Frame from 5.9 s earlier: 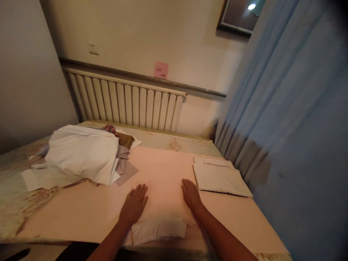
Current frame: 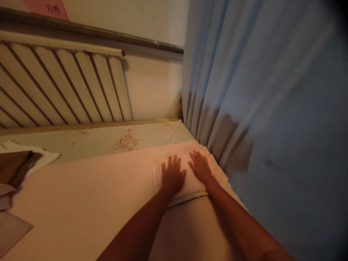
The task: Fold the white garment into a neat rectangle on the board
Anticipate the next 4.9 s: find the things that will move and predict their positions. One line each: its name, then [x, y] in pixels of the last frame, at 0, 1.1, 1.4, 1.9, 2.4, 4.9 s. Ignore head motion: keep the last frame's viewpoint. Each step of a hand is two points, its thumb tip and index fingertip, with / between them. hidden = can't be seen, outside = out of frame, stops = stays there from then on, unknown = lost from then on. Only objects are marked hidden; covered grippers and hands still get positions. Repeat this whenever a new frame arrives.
white garment: outside outside outside outside outside [105, 199]
left hand: [184, 170]/[181, 158] outside/[97, 256] outside outside unknown

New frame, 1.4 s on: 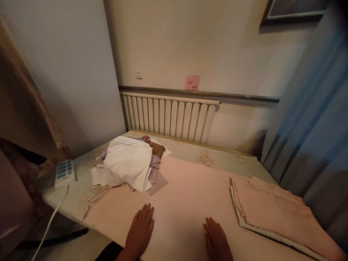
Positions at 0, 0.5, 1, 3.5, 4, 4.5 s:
white garment: [128, 161] [128, 161] [130, 163] [193, 187] [193, 182] [190, 189]
left hand: [152, 220]/[155, 209] [125, 188]/[123, 187] [115, 163]/[115, 165] unknown
right hand: [207, 234]/[204, 225] [205, 233]/[201, 225] [206, 233]/[201, 225] [216, 173]/[215, 170] [195, 212]/[199, 197] [188, 223]/[181, 213]

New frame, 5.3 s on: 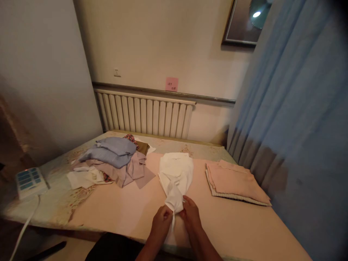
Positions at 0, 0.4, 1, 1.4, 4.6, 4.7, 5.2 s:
white garment: [176, 180] [177, 183] [177, 182] [177, 184] [177, 211] [177, 213] [178, 220]
left hand: [171, 214]/[170, 216] [169, 199]/[169, 203] [168, 198]/[166, 199] [174, 209]/[172, 212] [152, 260]/[148, 247] [151, 251]/[147, 244] [145, 253]/[146, 249]
right hand: [181, 200]/[180, 197] [190, 215]/[189, 209] [192, 218]/[190, 213] [192, 217]/[190, 213] [224, 235]/[222, 229] [226, 238]/[222, 231] [233, 234]/[226, 226]

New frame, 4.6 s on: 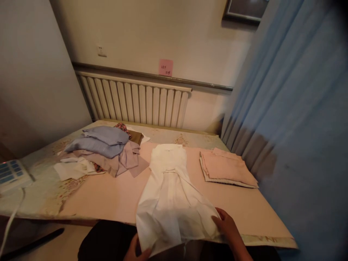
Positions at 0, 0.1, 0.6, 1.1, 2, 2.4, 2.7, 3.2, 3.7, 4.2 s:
white garment: [171, 197] [171, 198] [172, 205] [172, 198] [171, 207] [171, 208] [168, 197] [169, 202] stops
left hand: [147, 241]/[143, 231] [146, 234]/[142, 228] [140, 236]/[141, 232] [152, 227]/[148, 215] [128, 215]/[131, 213] [133, 228]/[136, 220] [155, 252]/[161, 238] [139, 222]/[138, 221] [144, 225]/[143, 223] [148, 232]/[148, 229]
right hand: [215, 215]/[213, 210] [216, 217]/[213, 212] [223, 215]/[217, 208] [221, 232]/[212, 221] [225, 223]/[219, 219] [221, 228]/[218, 228] [193, 251]/[187, 247] [201, 217]/[199, 217] [193, 239]/[192, 234] [192, 242]/[189, 240]

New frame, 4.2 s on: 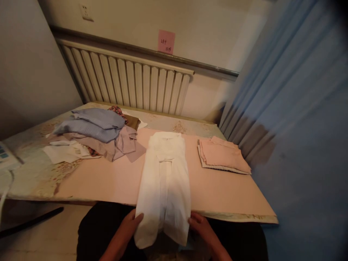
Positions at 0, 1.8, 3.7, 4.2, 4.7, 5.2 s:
white garment: [165, 187] [168, 204] [169, 161] [167, 167] [167, 174] [167, 174]
right hand: [188, 220]/[184, 219] [205, 238]/[196, 230] [192, 174]/[191, 173] [190, 178]/[188, 172] [195, 181]/[193, 175] [172, 182]/[172, 173]

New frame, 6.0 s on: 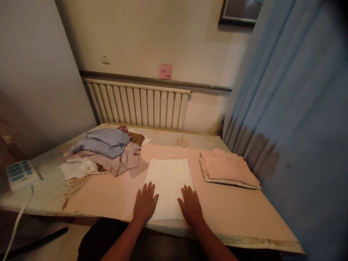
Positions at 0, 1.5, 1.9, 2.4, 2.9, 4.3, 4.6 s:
left hand: [156, 195]/[154, 185] [162, 172]/[160, 165] [163, 180]/[160, 173] [167, 196]/[167, 185] [155, 196]/[154, 185] stops
right hand: [180, 198]/[181, 189] [181, 199]/[181, 190] [181, 198]/[181, 189] [181, 198]/[181, 189] [180, 197]/[180, 190] [174, 174]/[176, 166] [175, 171]/[177, 164]

